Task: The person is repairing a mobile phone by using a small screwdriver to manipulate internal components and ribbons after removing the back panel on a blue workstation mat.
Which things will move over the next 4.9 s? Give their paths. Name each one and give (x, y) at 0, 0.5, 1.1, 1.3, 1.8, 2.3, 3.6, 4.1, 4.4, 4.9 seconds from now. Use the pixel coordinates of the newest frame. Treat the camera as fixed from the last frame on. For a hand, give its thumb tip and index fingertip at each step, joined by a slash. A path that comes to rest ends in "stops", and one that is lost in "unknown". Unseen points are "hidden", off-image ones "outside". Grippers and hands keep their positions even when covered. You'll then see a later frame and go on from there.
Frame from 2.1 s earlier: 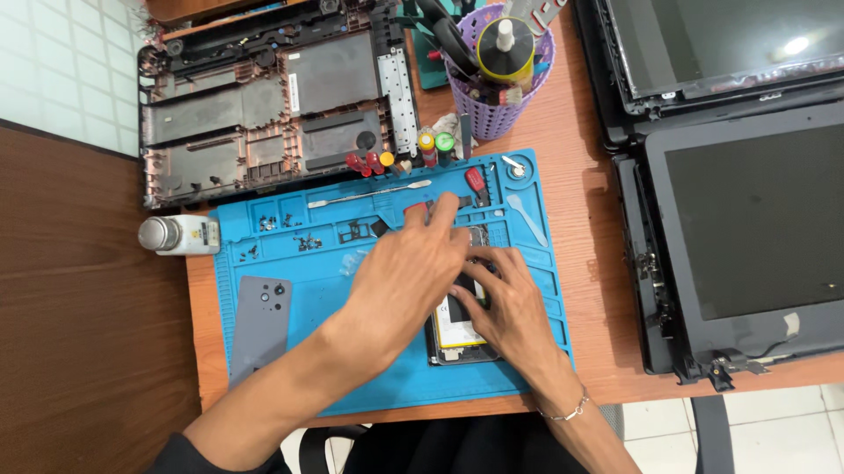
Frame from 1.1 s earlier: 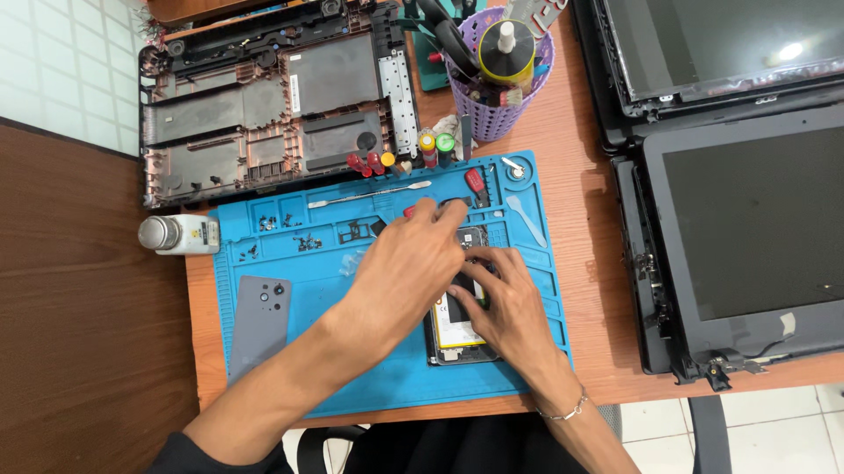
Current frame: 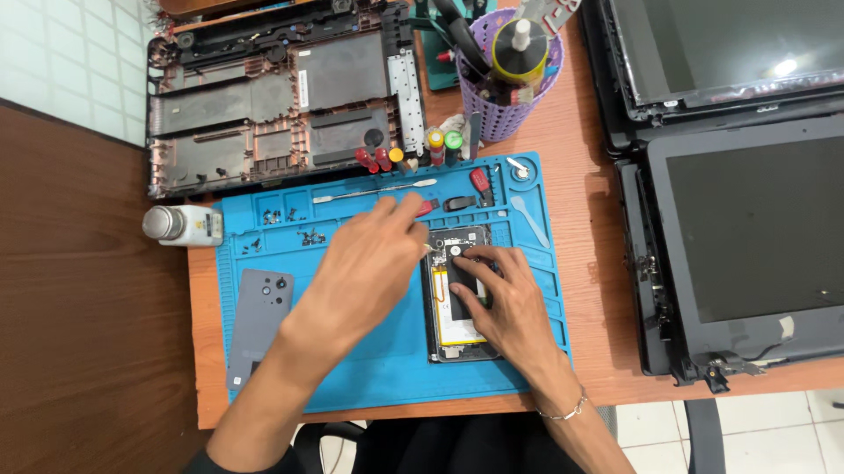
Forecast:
small lime-green screwdriver: (427, 248) (329, 280) (315, 309) (313, 320) (361, 307) (389, 299) (425, 265) (421, 238) (436, 240) hidden
left hand: (410, 251)/(406, 246) (318, 288)/(320, 275) (308, 316)/(311, 304) (308, 325)/(310, 315) (346, 312)/(347, 305) (377, 301)/(377, 297) (429, 273)/(411, 270) (428, 247)/(411, 242) (441, 246)/(424, 240) (444, 325)/(429, 321)
right hand: (456, 290)/(457, 261) (432, 314)/(445, 267) (433, 323)/(439, 269) (433, 317)/(442, 269) (434, 314)/(437, 283) (443, 308)/(441, 293) (463, 290)/(467, 258) (466, 285)/(469, 262) (469, 284)/(474, 264) (477, 321)/(472, 291)

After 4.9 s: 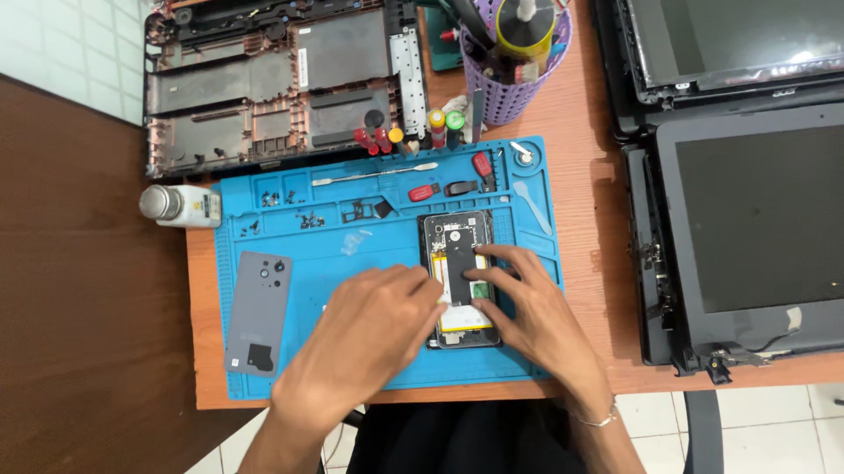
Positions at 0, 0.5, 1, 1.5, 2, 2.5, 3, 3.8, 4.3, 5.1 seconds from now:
left hand: (440, 309)/(424, 305) (454, 344)/(438, 339) (437, 345)/(445, 339) (454, 350)/(449, 346) (458, 345)/(450, 343) (456, 344)/(454, 340) (449, 346)/(457, 337) (443, 346)/(453, 336) (445, 348)/(454, 338) (449, 356)/(462, 337)
right hand: (474, 307)/(470, 276) (485, 345)/(467, 301) (484, 346)/(467, 302) (479, 347)/(477, 328) (479, 343)/(481, 334) (480, 343)/(486, 334) (477, 345)/(478, 326) (476, 348)/(475, 322) stops

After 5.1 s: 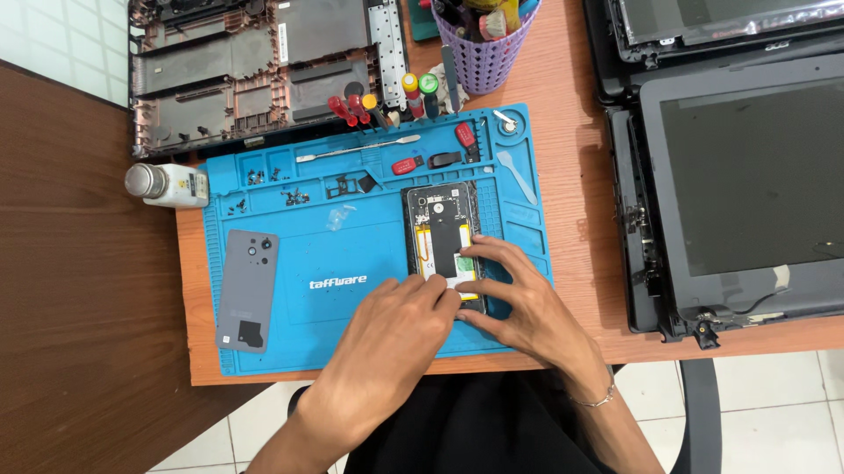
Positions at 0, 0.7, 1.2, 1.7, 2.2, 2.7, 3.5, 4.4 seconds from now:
left hand: (429, 327)/(442, 309) (430, 334)/(431, 316) (429, 332)/(422, 322) (428, 338)/(430, 319) (425, 336)/(421, 325) (430, 337)/(430, 321) (434, 332)/(426, 318) (432, 336)/(422, 325)

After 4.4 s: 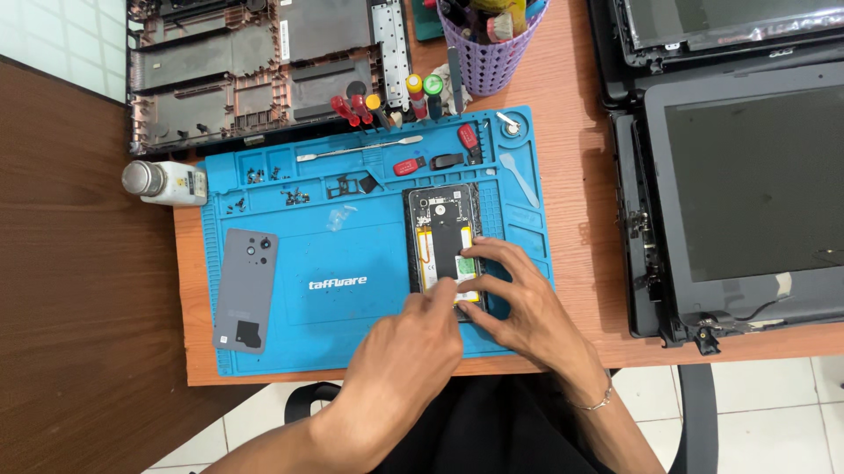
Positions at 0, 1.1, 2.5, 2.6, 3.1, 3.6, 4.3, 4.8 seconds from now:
left hand: (433, 337)/(423, 326) (427, 331)/(422, 321) (415, 335)/(415, 323) (413, 335)/(413, 325) (412, 336)/(415, 323) (411, 335)/(415, 324) (424, 330)/(400, 328) (426, 324)/(403, 318)

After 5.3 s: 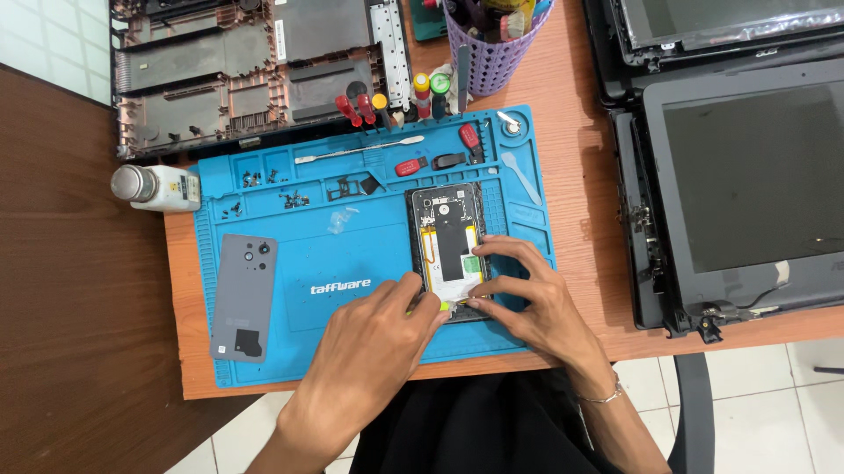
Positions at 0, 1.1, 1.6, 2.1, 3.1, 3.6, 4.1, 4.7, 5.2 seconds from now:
left hand: (442, 323)/(420, 312) (417, 331)/(416, 321) (392, 337)/(394, 335) (396, 337)/(400, 331) (408, 341)/(417, 326) (396, 340)/(403, 329) (396, 336)/(400, 326) (408, 342)/(409, 326) (407, 344)/(407, 327)
right hand: (474, 309)/(474, 297) (460, 320)/(460, 309) (454, 338)/(451, 321) (453, 335)/(454, 321) (455, 327)/(455, 317) (451, 333)/(451, 314) (451, 333)/(451, 317) stops

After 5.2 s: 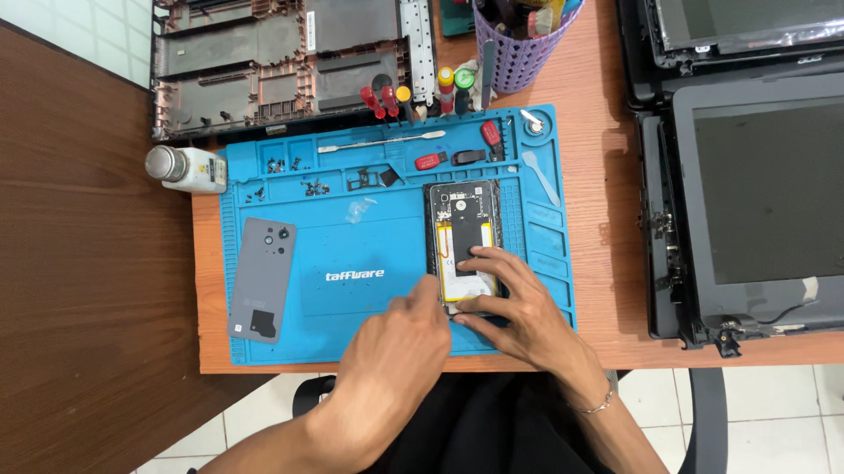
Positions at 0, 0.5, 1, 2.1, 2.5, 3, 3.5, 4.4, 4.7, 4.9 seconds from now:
left hand: (415, 334)/(415, 318) (434, 331)/(414, 324) (430, 334)/(427, 321) (424, 332)/(420, 319) (432, 332)/(426, 323) (430, 328)/(425, 321) (421, 327)/(418, 319) (411, 263)/(425, 274) (412, 262)/(426, 271) (406, 257)/(418, 257)
right hand: (460, 327)/(464, 313) (459, 328)/(460, 312) (464, 328)/(465, 313) (462, 330)/(463, 314) (463, 329)/(462, 313) (465, 329)/(464, 312) (464, 328)/(466, 313) (494, 296)/(501, 243) (491, 298)/(502, 240) (501, 286)/(515, 232)

